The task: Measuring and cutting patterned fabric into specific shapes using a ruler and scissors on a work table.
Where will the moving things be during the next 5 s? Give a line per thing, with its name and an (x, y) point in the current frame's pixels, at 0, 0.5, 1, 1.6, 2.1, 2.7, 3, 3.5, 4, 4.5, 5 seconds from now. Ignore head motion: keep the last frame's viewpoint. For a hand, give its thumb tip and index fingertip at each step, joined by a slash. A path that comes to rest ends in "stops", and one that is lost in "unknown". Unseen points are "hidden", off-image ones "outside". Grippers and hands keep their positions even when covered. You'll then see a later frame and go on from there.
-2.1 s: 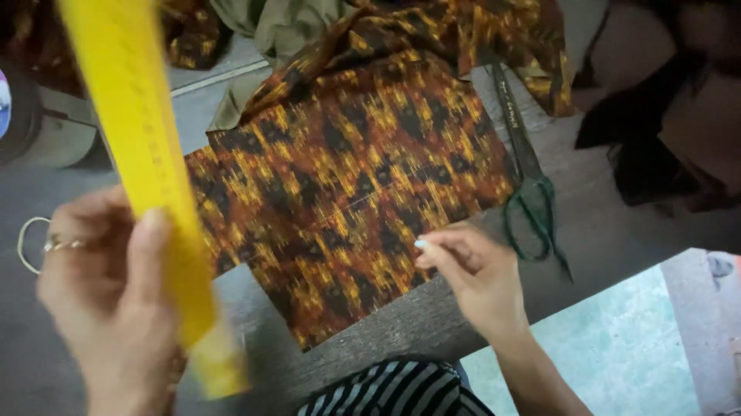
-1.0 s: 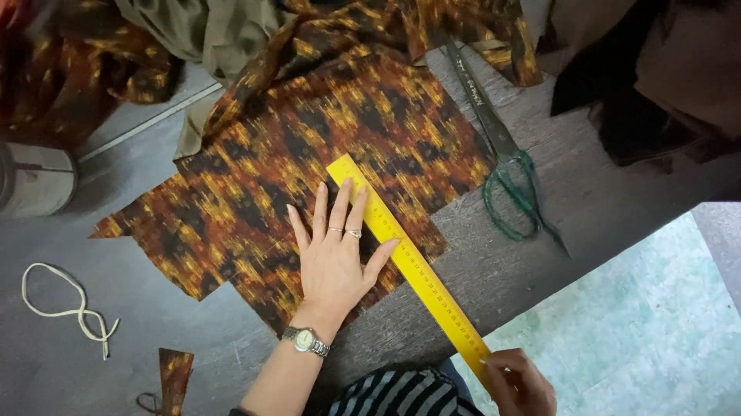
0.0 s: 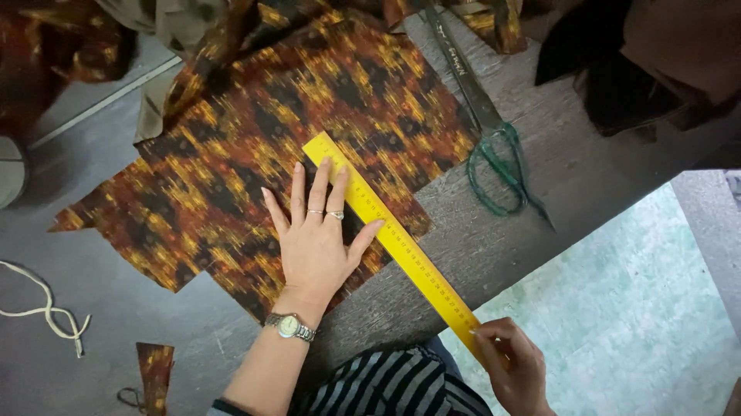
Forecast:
yellow ruler: (417, 263) (417, 262) (417, 261) (422, 271) (411, 271) (417, 278) (421, 279) (422, 280) (423, 281) (423, 281) (431, 297)
small white tailor's chalk: hidden hidden hidden (375, 167) (346, 157) (376, 193) (398, 219) (377, 197) (390, 210) (415, 238) (504, 115)
left hand: (383, 221)/(345, 166) (384, 220)/(345, 168) (384, 221)/(344, 167) (387, 220)/(348, 167) (385, 233)/(344, 175) (390, 234)/(353, 190) (391, 232)/(351, 193) (392, 233)/(347, 180) (388, 233)/(350, 190) (390, 234)/(350, 188) (434, 276)/(441, 266)
right hand: (477, 339)/(475, 337) (478, 334)/(474, 330) (478, 333)/(475, 327) (383, 172)/(380, 163) (354, 158)/(349, 152) (382, 192)/(381, 187) (405, 220)/(403, 216) (380, 198)/(378, 191) (395, 212)/(393, 202) (421, 241)/(417, 233) (513, 120)/(514, 111)

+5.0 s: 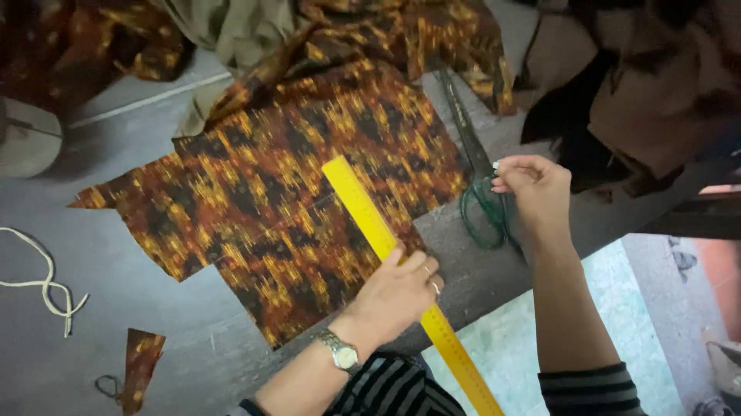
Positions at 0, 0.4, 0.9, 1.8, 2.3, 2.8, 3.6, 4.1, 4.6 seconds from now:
yellow ruler: (424, 310) (341, 321) (64, 368) (48, 333) stops
small white tailor's chalk: (496, 165) (498, 139) stops
green-handled tailor's scissors: (480, 168) (480, 168) (488, 168) (518, 361) (463, 336) stops
left hand: (424, 296)/(432, 287) (362, 323)/(369, 328) (46, 401)/(47, 412) (369, 262)/(353, 204) stops
right hand: (501, 170)/(502, 163) (495, 191)/(504, 167) (491, 205)/(498, 170) (552, 364)/(518, 390) (464, 346)/(452, 361) (458, 342)/(447, 352) (460, 344)/(453, 358) (459, 346)/(455, 361) (460, 347)/(460, 368)

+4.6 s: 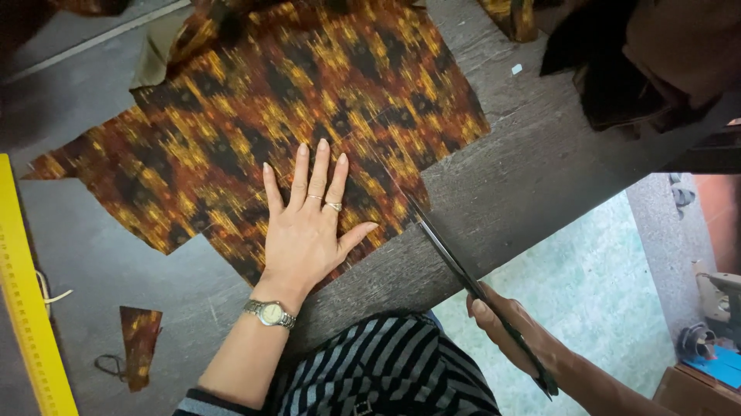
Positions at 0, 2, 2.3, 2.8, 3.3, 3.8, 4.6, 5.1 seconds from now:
green-handled tailor's scissors: (477, 291) (466, 270) (451, 248) (452, 247) (445, 233) (443, 230) (500, 161) (481, 66)
right hand: (474, 302)/(474, 322) (476, 267)/(455, 276) (448, 252)/(451, 282) (443, 253)/(440, 270) (438, 240)/(451, 263) (440, 244)/(441, 247) (505, 142)/(508, 192) (490, 63)/(502, 97)

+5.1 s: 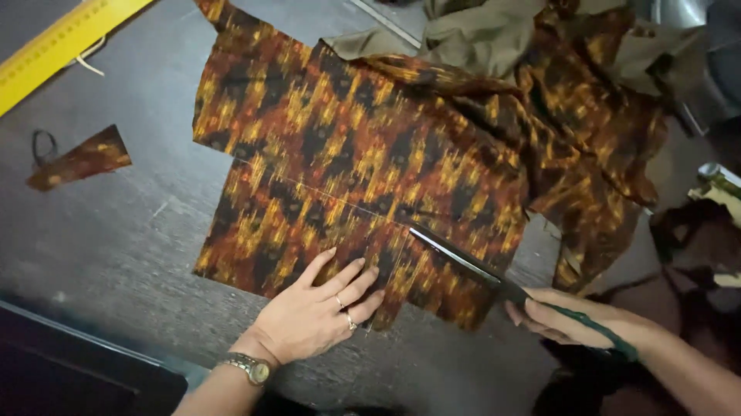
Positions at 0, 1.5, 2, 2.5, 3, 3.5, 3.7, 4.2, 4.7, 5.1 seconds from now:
green-handled tailor's scissors: (515, 294) (522, 274) (501, 266) (498, 263) (473, 253) (472, 250) (460, 245) (448, 241) (409, 232) (407, 228)
right hand: (524, 301)/(505, 326) (520, 291)/(545, 304) (502, 281)/(493, 250) (492, 283)/(526, 292) (475, 269)/(472, 240) (473, 266)/(495, 265) (463, 259)/(465, 232) (445, 255)/(452, 230) (410, 247)/(422, 233) (408, 246)/(446, 253)

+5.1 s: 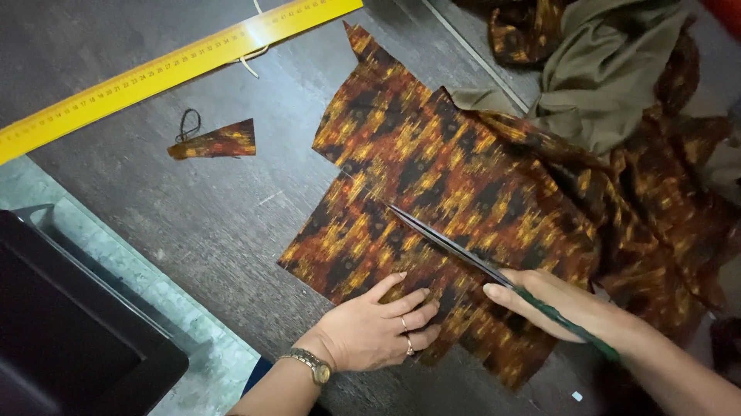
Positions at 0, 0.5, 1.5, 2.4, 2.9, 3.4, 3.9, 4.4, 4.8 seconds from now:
green-handled tailor's scissors: (498, 275) (473, 257) (451, 239) outside outside outside stops
rectangular patterned fabric piece with olive back: (370, 263) (370, 263) (370, 263) (370, 263) (352, 262) (328, 265) stops
large orange-brown patterned fabric: (470, 187) (470, 187) (470, 187) (470, 187) (470, 187) (470, 187) (465, 208) (458, 214) (456, 212)
left hand: (417, 356)/(439, 328) (418, 350)/(437, 328) (416, 347)/(437, 329) (415, 350)/(442, 324) (303, 290)/(333, 272) (272, 242)/(293, 227) (341, 144)/(351, 131) (333, 122)/(321, 96) (329, 133)/(315, 117)
right hand: (481, 291)/(515, 306) (458, 271)/(460, 274) (438, 255)/(464, 274) (549, 413)/outside outside outside (484, 334)/(493, 330) (473, 358)/(477, 359) (471, 356)/(477, 358)

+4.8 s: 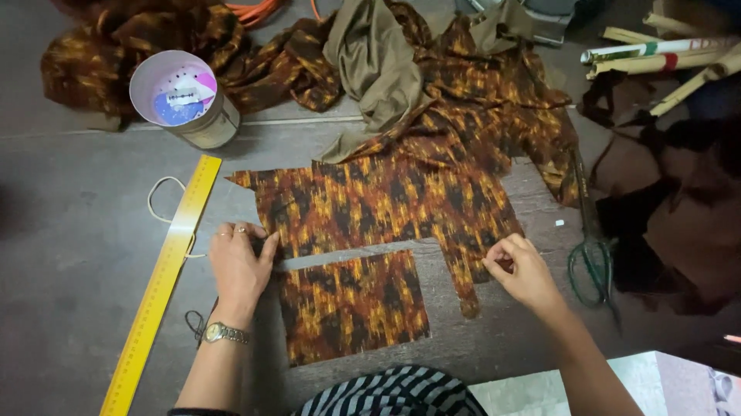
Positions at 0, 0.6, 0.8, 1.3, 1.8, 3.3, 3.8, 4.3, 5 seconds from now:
rectangular patterned fabric piece with olive back: (353, 306) (353, 306) (353, 306) (353, 306) (354, 305) (348, 261) (330, 200) (336, 175) (337, 203)
left hand: (276, 238)/(260, 239) (276, 240)/(262, 244) (277, 240)/(260, 245) (269, 256)/(265, 253) (294, 296)/(287, 292) (291, 237)/(305, 251) (284, 193)/(261, 192) (275, 186)/(255, 158) (278, 224)/(270, 212)
right hand: (488, 266)/(492, 263) (488, 265)/(492, 263) (490, 266)/(493, 263) (474, 259)/(478, 258) (408, 262)/(420, 253) (396, 273)/(382, 245) (383, 186)/(388, 200) (404, 175)/(409, 175) (396, 213)/(404, 210)

